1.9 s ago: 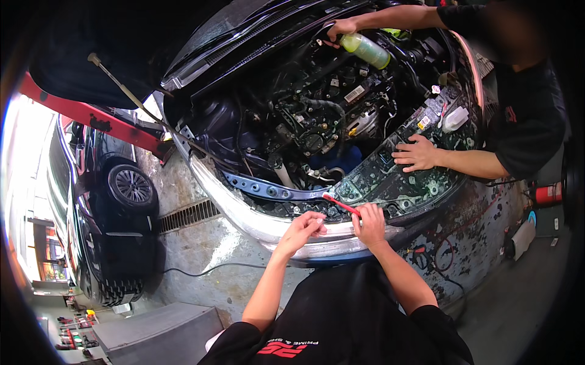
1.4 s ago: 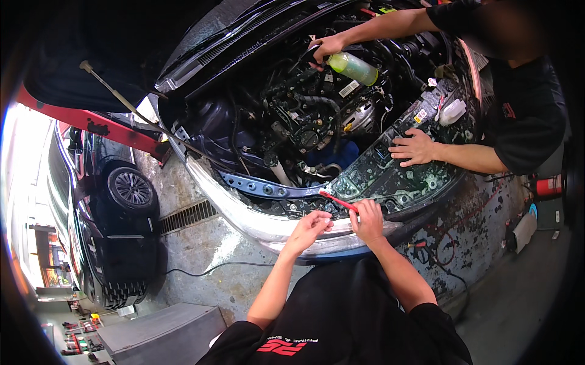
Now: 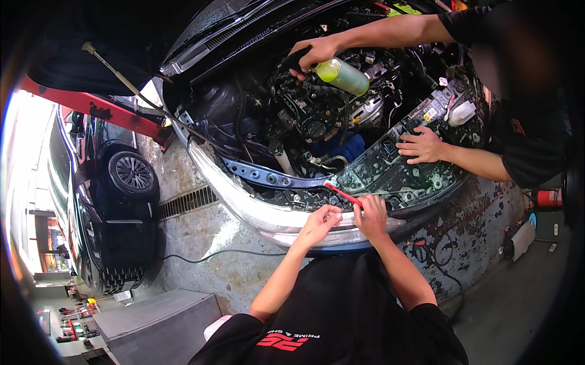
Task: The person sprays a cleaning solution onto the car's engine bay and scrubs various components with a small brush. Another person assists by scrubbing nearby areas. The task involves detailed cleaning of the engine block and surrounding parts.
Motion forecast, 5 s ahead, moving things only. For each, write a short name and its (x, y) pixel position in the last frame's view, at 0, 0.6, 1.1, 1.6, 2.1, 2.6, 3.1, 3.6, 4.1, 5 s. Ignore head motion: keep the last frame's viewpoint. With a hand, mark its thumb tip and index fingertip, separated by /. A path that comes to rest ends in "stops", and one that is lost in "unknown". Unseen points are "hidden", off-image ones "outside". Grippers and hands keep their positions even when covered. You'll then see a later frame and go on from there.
red toothbrush: (346, 195) (346, 195) (346, 195) (346, 195) (346, 195) (345, 195) (346, 196) (344, 196) (356, 189) (399, 178)
left hand: (338, 215)/(340, 212) (346, 222)/(346, 218) (347, 223)/(347, 220) (345, 224)/(346, 220) (346, 224)/(346, 221) (346, 225)/(346, 222) (346, 227)/(345, 224) (344, 227)/(344, 223) (328, 186)/(328, 183) (308, 190)/(303, 188)
right hand: (356, 206)/(360, 201) (356, 206)/(360, 201) (356, 207)/(360, 201) (356, 207)/(360, 201) (356, 206)/(360, 201) (356, 206)/(360, 202) (356, 206)/(360, 201) (354, 206)/(359, 202) (367, 199)/(370, 194) (412, 186)/(414, 180)

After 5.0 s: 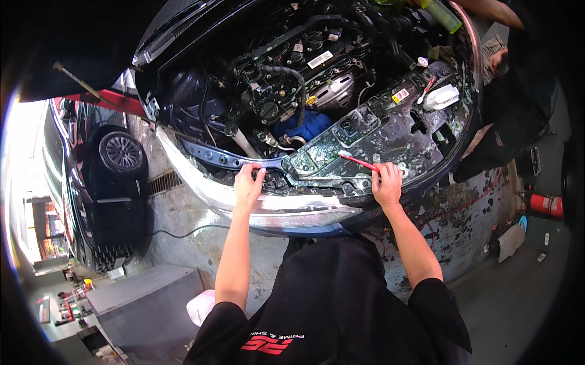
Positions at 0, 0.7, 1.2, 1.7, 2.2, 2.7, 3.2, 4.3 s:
red toothbrush: (360, 162) (290, 122) (296, 98) (303, 95) (309, 95) (271, 128) (266, 127) (265, 109)
left hand: (262, 170)/(258, 167) (271, 165)/(264, 170) (272, 163)/(266, 168) (272, 164)/(266, 169) (269, 164)/(265, 170) (277, 165)/(273, 169) (284, 168)/(280, 169) (285, 167)/(283, 168)
right hand: (375, 172)/(377, 165) (306, 129)/(305, 123) (306, 89)/(308, 85) (310, 89)/(315, 87) (322, 92)/(328, 91) (281, 135)/(276, 126) (273, 133)/(270, 127) (265, 102)/(269, 100)

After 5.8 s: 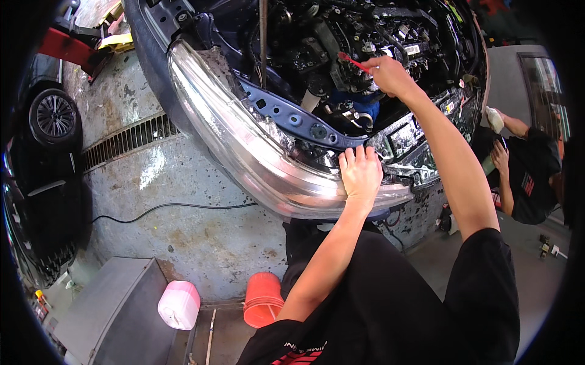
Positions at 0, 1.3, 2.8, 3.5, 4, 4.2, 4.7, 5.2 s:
red toothbrush: (359, 66) (342, 83) (367, 57) (384, 73) (369, 87) (386, 100) (463, 218) (450, 147)
yellow-green spray bottle: (490, 162) (490, 162) (490, 162) (490, 162) (490, 162) (490, 162) (490, 162) (502, 182)
left hand: (375, 155)/(368, 156) (377, 164)/(371, 155) (375, 156)/(368, 156) (372, 155)/(365, 156) (367, 154)/(359, 155) (363, 150)/(354, 151) (454, 189)/(468, 148) (464, 177)/(468, 166)
right hand: (374, 70)/(362, 67) (340, 95)/(333, 93) (381, 60)/(377, 57) (398, 80)/(392, 77) (385, 95)/(380, 94) (399, 107)/(395, 106) (461, 224)/(459, 218) (444, 154)/(438, 152)

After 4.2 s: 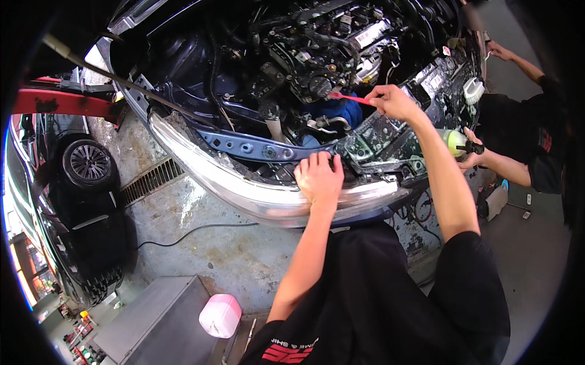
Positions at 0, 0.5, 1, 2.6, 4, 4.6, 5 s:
red toothbrush: (355, 99) (463, 211) (450, 128) (381, 86) (368, 92) (371, 93) (355, 100)
yellow-green spray bottle: (455, 143) (455, 143) (500, 158) (407, 183) (404, 201) (399, 213) (392, 202)
left hand: (335, 156)/(327, 159) (455, 176)/(460, 125) (463, 160)/(465, 146) (395, 135)/(385, 143) (400, 150)/(385, 155) (390, 160)/(377, 166) (381, 143)/(368, 149)
right hand: (370, 101)/(367, 102) (459, 219)/(457, 212) (444, 138)/(437, 138) (393, 88)/(390, 84) (379, 99)/(376, 101) (380, 104)/(376, 100) (365, 108)/(362, 104)

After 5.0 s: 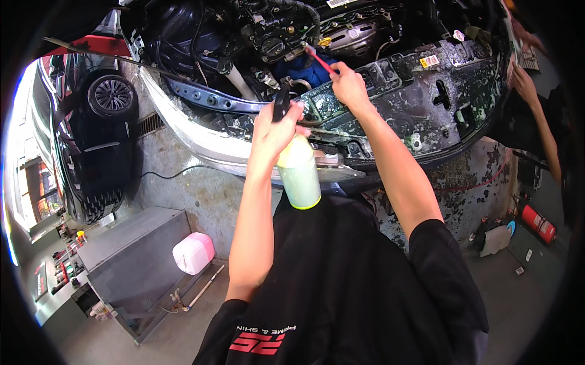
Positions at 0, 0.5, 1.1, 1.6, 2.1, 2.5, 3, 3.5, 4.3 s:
red toothbrush: (324, 64) (291, 80) (319, 56) (307, 60) (328, 54) (295, 59) (281, 69) (289, 63) (289, 58)
yellow-green spray bottle: (298, 167) (250, 173) (259, 169) (254, 174) (258, 166) (224, 175) (212, 174) (209, 179) (219, 176)
left hand: (303, 103)/(297, 109) (261, 107)/(261, 117) (276, 107)/(276, 118) (275, 115)/(270, 127) (275, 106)/(275, 115) (223, 117)/(228, 126) (207, 116)/(213, 126) (205, 123)/(209, 133) (219, 120)/(222, 129)
right hand: (333, 74)/(334, 70) (303, 91)/(302, 90) (331, 56)/(335, 53) (317, 62)/(322, 59) (339, 58)/(345, 58) (286, 66)/(278, 69) (278, 73)/(267, 78) (286, 70)/(275, 76) (284, 65)/(276, 73)

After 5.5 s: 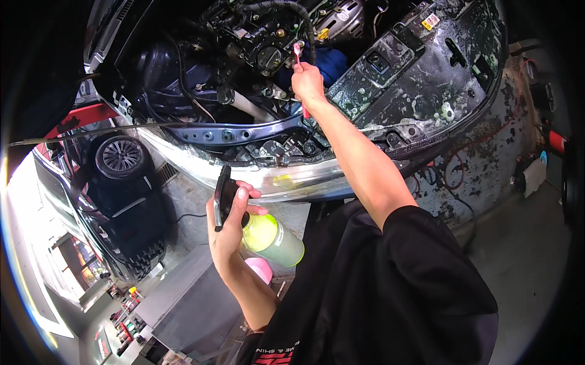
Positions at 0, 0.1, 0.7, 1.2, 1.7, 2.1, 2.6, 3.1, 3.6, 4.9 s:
red toothbrush: (300, 68) (302, 70) (307, 43) (299, 54) (298, 57) (295, 52) (295, 45) (281, 25) (293, 25) (290, 11)
yellow-green spray bottle: (267, 236) (267, 237) (261, 234) (262, 231) (267, 232) (273, 230) (271, 227) (269, 223) (277, 217) (280, 223)
left hand: (243, 187)/(248, 188) (243, 190)/(248, 191) (241, 186)/(245, 186) (241, 181)/(247, 181) (250, 184)/(252, 184) (257, 180)/(260, 182) (260, 176)/(263, 178) (266, 175)/(266, 176) (280, 167)/(281, 168) (288, 174)/(285, 174)
right hand: (296, 67)/(294, 69) (295, 71)/(291, 74) (306, 53)/(294, 65) (302, 57)/(286, 67) (303, 52)/(288, 63) (297, 59)/(283, 71) (296, 57)/(298, 65) (299, 22)/(306, 32) (299, 34)/(305, 47) (289, 7)/(300, 19)

